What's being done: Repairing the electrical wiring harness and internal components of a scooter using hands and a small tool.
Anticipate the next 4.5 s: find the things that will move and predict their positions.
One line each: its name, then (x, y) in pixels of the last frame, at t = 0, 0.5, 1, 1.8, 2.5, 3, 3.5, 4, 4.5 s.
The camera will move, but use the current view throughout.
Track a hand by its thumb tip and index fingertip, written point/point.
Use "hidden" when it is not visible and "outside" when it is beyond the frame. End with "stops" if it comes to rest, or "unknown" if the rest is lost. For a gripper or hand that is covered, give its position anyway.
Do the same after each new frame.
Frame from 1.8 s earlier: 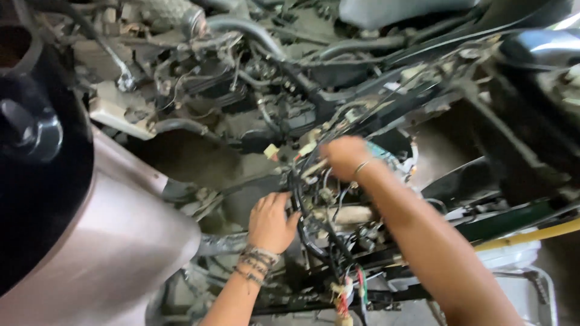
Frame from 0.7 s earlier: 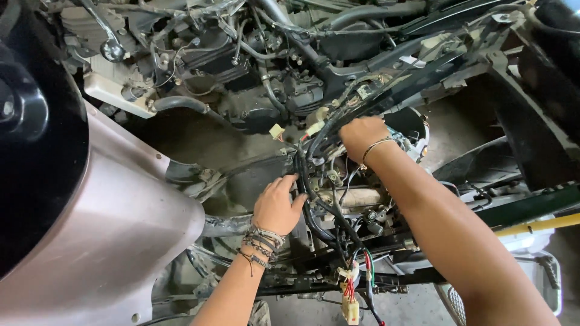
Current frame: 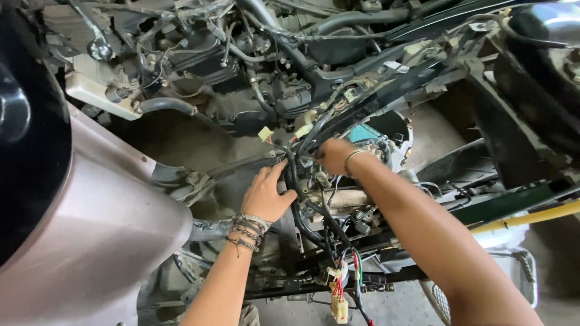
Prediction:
small wooden-handled brush: (313, 159) (309, 158) (327, 159) (358, 160) (367, 155) (372, 156) (377, 156) (353, 161) (363, 149)
right hand: (319, 163)/(323, 163) (321, 159)/(329, 164) (331, 155)/(336, 155) (362, 140)/(365, 147) (377, 133)/(382, 135) (385, 123)/(391, 122) (394, 139)/(399, 134) (375, 156)/(379, 160) (384, 148)/(390, 152)

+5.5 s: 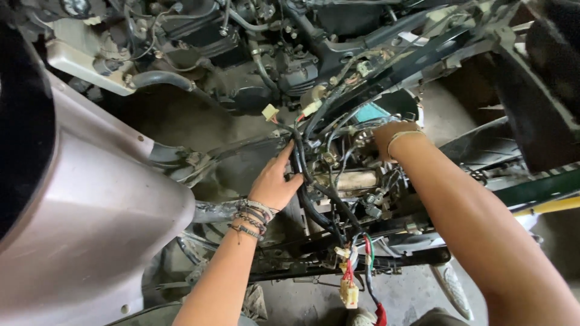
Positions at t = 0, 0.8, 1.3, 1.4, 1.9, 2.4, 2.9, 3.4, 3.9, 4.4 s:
small wooden-handled brush: hidden (375, 132) (384, 132) (386, 133) (394, 119) (422, 261) (446, 255) (435, 268) (388, 219) (384, 226)
left hand: (300, 175)/(290, 142) (302, 175)/(293, 140) (302, 175)/(294, 140) (302, 175)/(293, 140) (299, 172)/(281, 132) (289, 206)/(278, 176) (300, 242)/(299, 214) (266, 229)/(261, 200) (242, 241)/(237, 213) (242, 239)/(235, 214)
right hand: (388, 153)/(393, 147) (397, 136)/(399, 137) (404, 124)/(412, 129) (406, 115)/(414, 117) (431, 126)/(430, 120) (462, 284)/(451, 270) (488, 278)/(470, 263) (481, 295)/(469, 282) (422, 243)/(418, 221) (413, 246)/(408, 224)

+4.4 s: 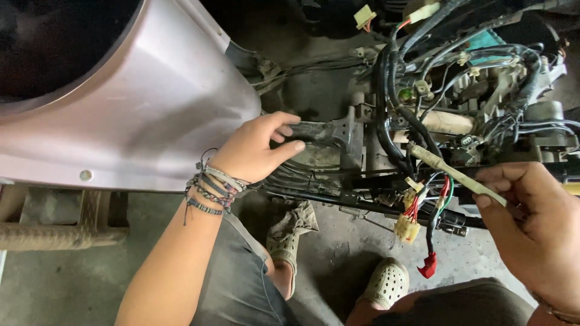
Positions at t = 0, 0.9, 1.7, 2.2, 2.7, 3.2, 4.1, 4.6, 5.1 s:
small wooden-handled brush: (455, 175) (276, 169) (304, 173) (306, 176) (296, 140) (272, 142) (286, 158) (300, 145) (314, 132)
left hand: (298, 147)/(295, 123) (268, 147)/(263, 123) (266, 161)/(268, 138) (267, 163)/(268, 138) (246, 124)/(250, 100) (224, 111)/(225, 92) (239, 117)/(240, 99) (244, 118)/(246, 100) (247, 123)/(250, 104)
right hand: (485, 203)/(487, 178) (296, 190)/(287, 174) (323, 184)/(322, 178) (323, 193)/(320, 183) (313, 150)/(309, 145) (287, 143)/(287, 142) (303, 147)/(309, 158) (316, 139)/(321, 140) (333, 137)/(338, 137)

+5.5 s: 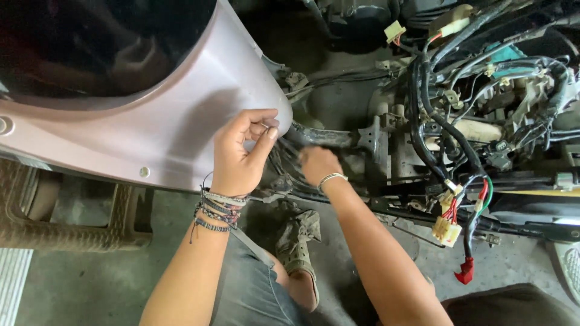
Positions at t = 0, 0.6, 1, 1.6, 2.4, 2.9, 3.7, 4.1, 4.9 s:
small wooden-handled brush: (295, 154) (298, 152) (295, 162) (305, 195) (323, 204) (351, 217) (370, 231) (384, 245) hidden
left hand: (274, 128)/(277, 113) (282, 132)/(284, 119) (275, 131)/(277, 117) (277, 136)/(279, 121) (287, 143)/(289, 124) (290, 149)/(292, 129) (311, 197)/(314, 170) (312, 199)/(314, 173) (371, 214)/(376, 182)
right hand: (304, 156)/(303, 161) (311, 157)/(313, 167) (311, 163)/(312, 162) (330, 188)/(331, 189) (340, 216)/(345, 220) (351, 240)/(343, 242) (356, 243)/(348, 241) (374, 245)/(366, 242) (403, 246)/(390, 246)

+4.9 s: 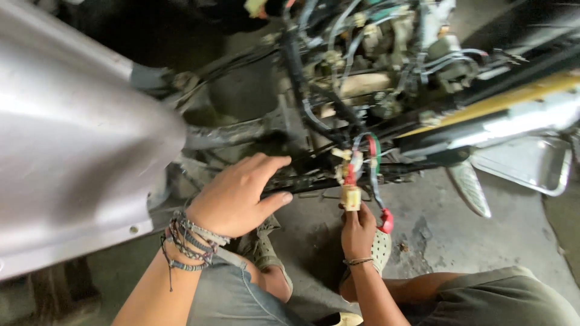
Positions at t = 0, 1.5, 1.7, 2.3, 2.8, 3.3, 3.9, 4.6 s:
small wooden-handled brush: hidden (341, 198) (341, 208) (383, 192) (363, 196) (355, 205) (318, 200) (247, 211)
left hand: (285, 194)/(285, 158) (354, 243)/(346, 217) (348, 237)/(340, 207) (340, 233)/(336, 207) (339, 229)/(334, 205) (322, 197)/(313, 175) (190, 156)/(174, 128) (167, 188)/(152, 158)
right hand: (351, 202)/(341, 206) (353, 215)/(347, 222) (350, 216)/(355, 230) (388, 211)/(383, 221) (364, 218)/(359, 227) (362, 223)/(355, 235) (319, 219)/(314, 229) (253, 229)/(248, 241)

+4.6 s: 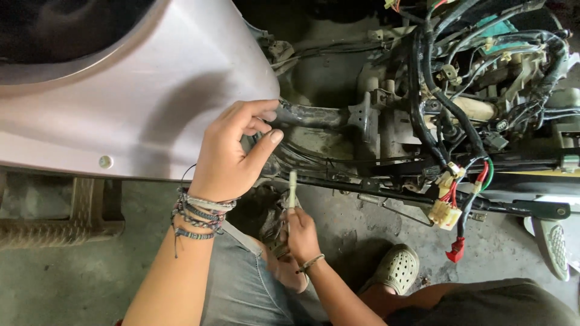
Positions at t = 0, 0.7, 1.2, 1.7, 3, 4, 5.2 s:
small wooden-handled brush: (292, 192) (272, 191) (275, 200) (277, 203) (271, 209) (286, 198) (290, 206)
left hand: (277, 138)/(277, 105) (261, 118)/(277, 99) (280, 126)/(291, 105) (282, 131)/(287, 112) (294, 140)/(296, 116) (291, 143)/(293, 120) (304, 149)/(308, 126)
right hand: (292, 211)/(283, 220) (281, 198)/(278, 211) (280, 203)/(283, 214) (279, 211)/(284, 221) (272, 213)/(273, 226) (290, 206)/(291, 210) (295, 220)/(292, 228)

